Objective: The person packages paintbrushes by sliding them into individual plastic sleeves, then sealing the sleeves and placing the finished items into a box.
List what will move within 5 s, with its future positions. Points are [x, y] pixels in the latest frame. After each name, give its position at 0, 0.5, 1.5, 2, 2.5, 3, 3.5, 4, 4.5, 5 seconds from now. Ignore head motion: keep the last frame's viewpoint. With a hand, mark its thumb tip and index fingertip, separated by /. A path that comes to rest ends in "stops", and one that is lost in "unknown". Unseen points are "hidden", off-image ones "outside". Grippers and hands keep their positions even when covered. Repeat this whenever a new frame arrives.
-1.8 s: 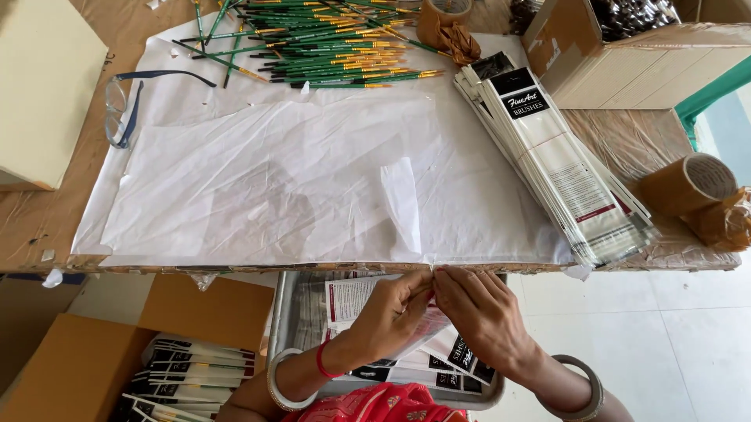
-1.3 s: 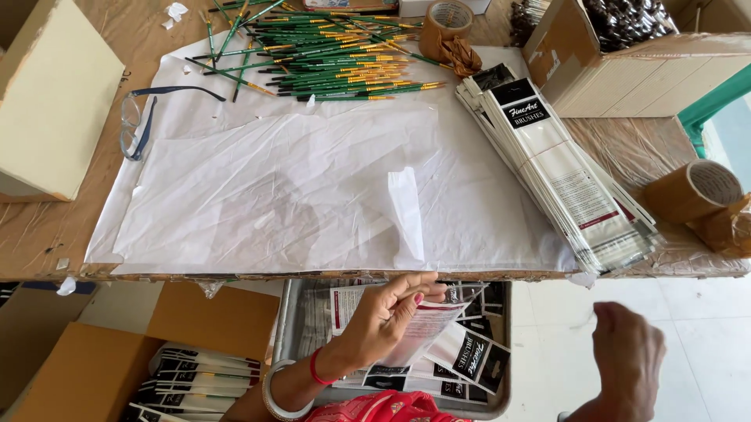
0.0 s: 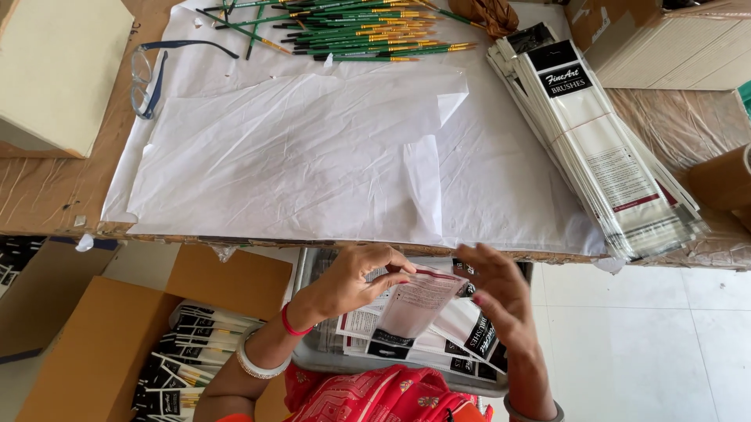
plastic sleeve of green paintbrushes: [413, 312] [501, 135] [452, 156] stops
plastic sleeve of green paintbrushes: hidden [419, 274] [418, 285] [419, 302] [403, 299] [395, 296] [431, 313] [436, 154] stops
plastic sleeve of green paintbrushes: hidden hidden hidden hidden hidden hidden hidden [426, 296] [412, 295] [398, 307]
left hand: [408, 280]/[409, 271] [362, 278]/[369, 257] [422, 258]/[431, 248] [427, 285]/[443, 268] [402, 254]/[408, 244] [379, 262]/[391, 253] [367, 291]/[373, 292] [351, 273]/[358, 278] [348, 256]/[352, 238] [413, 261]/[419, 252]
right hand: [458, 286]/[455, 266] [545, 208]/[525, 189] [453, 259]/[460, 245] [544, 263]/[547, 253] [457, 261]/[459, 255] [455, 263]/[440, 259] [438, 330]/[435, 301] [442, 295]/[446, 277] [434, 315]/[440, 305] [464, 275]/[494, 247]

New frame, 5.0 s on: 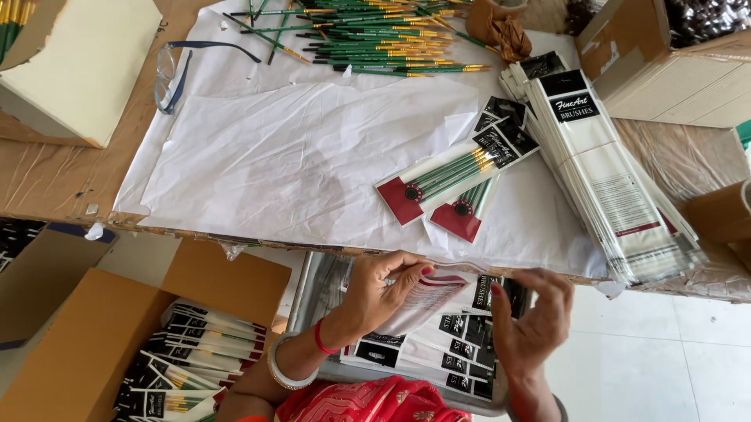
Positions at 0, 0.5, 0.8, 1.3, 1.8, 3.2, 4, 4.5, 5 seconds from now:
plastic sleeve of green paintbrushes: [408, 314] [413, 315] [410, 312] [405, 314] [399, 313] [442, 121] stops
plastic sleeve of green paintbrushes: hidden hidden hidden hidden hidden [432, 288] [425, 307] stops
left hand: [426, 269]/[431, 261] [427, 286]/[439, 272] [411, 281]/[424, 262] [406, 278]/[412, 270] [390, 280]/[402, 277] [368, 285]/[373, 286] [427, 282]/[433, 260] [432, 278]/[446, 258] [420, 284]/[440, 270]
right hand: [475, 287]/[507, 261] [441, 275]/[438, 255] [581, 292]/[581, 284] [455, 287]/[456, 281] [457, 294]/[449, 291] [426, 293]/[434, 276] [423, 313]/[431, 289] [446, 278]/[443, 253] [587, 298]/[583, 288]

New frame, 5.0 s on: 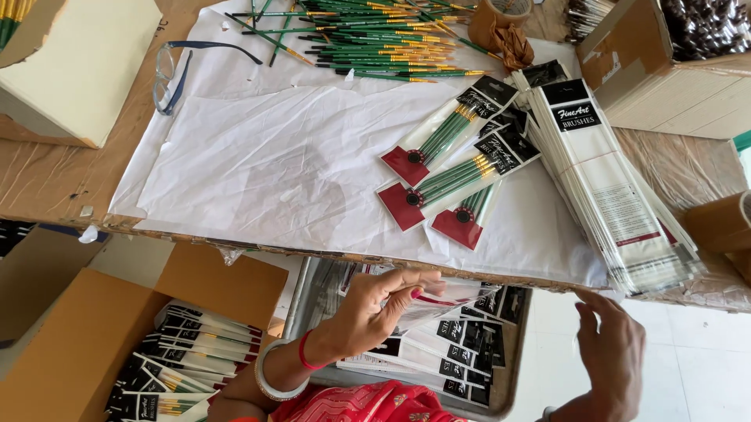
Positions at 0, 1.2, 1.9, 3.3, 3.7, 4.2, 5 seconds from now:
plastic sleeve of green paintbrushes: [420, 312] [398, 304] [437, 154] stops
plastic sleeve of green paintbrushes: hidden hidden [429, 291] [428, 299] [432, 301] [418, 303] [402, 311]
left hand: [418, 290]/[437, 275] [394, 287]/[390, 277] [354, 254]/[361, 251] [430, 279]/[436, 267] [435, 292]/[449, 276] [414, 284]/[430, 269] [397, 279]/[402, 269]
right hand: [580, 302]/[576, 291] [443, 303]/[452, 282] [438, 322]/[434, 311] [457, 285]/[464, 271] [452, 275]/[457, 262] [474, 290]/[475, 268] [458, 285]/[448, 281]

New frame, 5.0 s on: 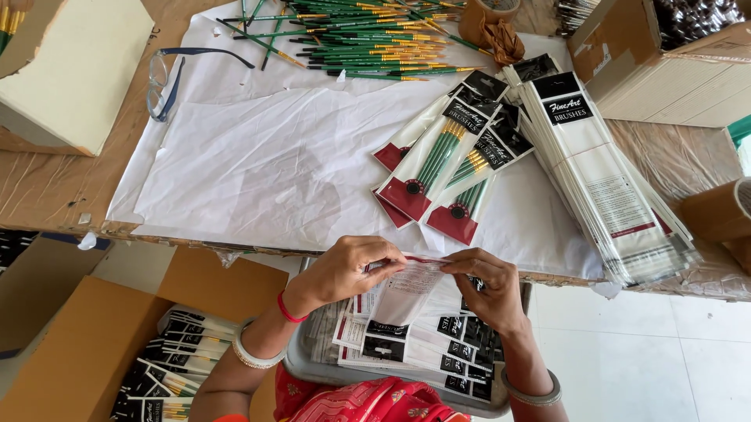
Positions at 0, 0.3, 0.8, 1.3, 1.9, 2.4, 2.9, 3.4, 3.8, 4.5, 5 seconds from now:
plastic sleeve of green paintbrushes: [401, 305] [409, 306] [463, 155] stops
plastic sleeve of green paintbrushes: hidden hidden [426, 287] [425, 292] [442, 310] [429, 296] [434, 293] [415, 303] [411, 304] [413, 309] [481, 142]
left hand: [397, 273]/[400, 264] [397, 294]/[401, 283] [361, 245]/[363, 240] [359, 235]/[362, 227] [310, 257]/[315, 234] [429, 270]/[442, 254] [430, 288]/[448, 264] [411, 273]/[424, 259] [392, 282]/[406, 277] [371, 281]/[389, 292] [349, 237]/[366, 235]
right hand: [458, 280]/[448, 275] [429, 318]/[428, 293] [493, 265]/[477, 259] [426, 290]/[435, 284] [431, 330]/[433, 312] [462, 276]/[468, 262] [505, 264]/[508, 256] [461, 285]/[464, 275] [462, 278]/[459, 278] [429, 314]/[427, 295] [467, 310]/[451, 307]

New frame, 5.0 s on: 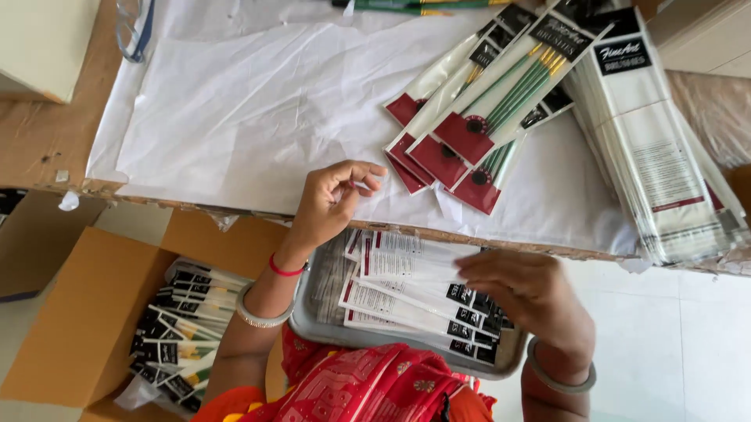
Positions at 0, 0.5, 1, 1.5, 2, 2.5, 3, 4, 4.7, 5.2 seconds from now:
plastic sleeve of green paintbrushes: hidden [430, 247] [455, 259] [444, 256] [435, 262] [421, 253] [417, 245] [682, 218] [523, 89] [523, 89]
left hand: [353, 190]/[372, 189] [355, 186]/[373, 187] [431, 283]/[445, 235] [454, 248]/[475, 223] [447, 263]/[473, 235] [427, 234]/[445, 221] [405, 194]/[416, 188] [379, 199]/[396, 184] [369, 179]/[379, 168] unknown
right hand: [485, 276]/[467, 272] [442, 235]/[450, 214] [437, 287]/[441, 275] [483, 246]/[492, 231] [578, 230]/[569, 230] [490, 233]/[492, 216] [476, 193]/[472, 192] [622, 304]/[684, 281] [450, 234]/[456, 221] [446, 263]/[434, 261]

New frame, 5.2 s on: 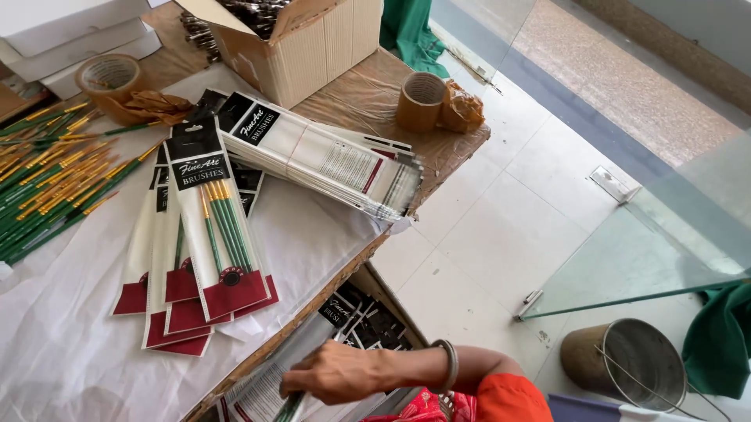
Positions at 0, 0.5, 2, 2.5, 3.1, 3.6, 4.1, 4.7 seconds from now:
plastic sleeve of green paintbrushes: [303, 387] [275, 393] [268, 400] [268, 417] outside [217, 261] stops
right hand: [298, 382]/[293, 389] [281, 408]/[267, 379] [302, 336]/[288, 322] [293, 342]/[289, 350] [299, 412]/[272, 379] [261, 290]/[239, 302] [328, 387]/[308, 358] [307, 377]/[291, 367]

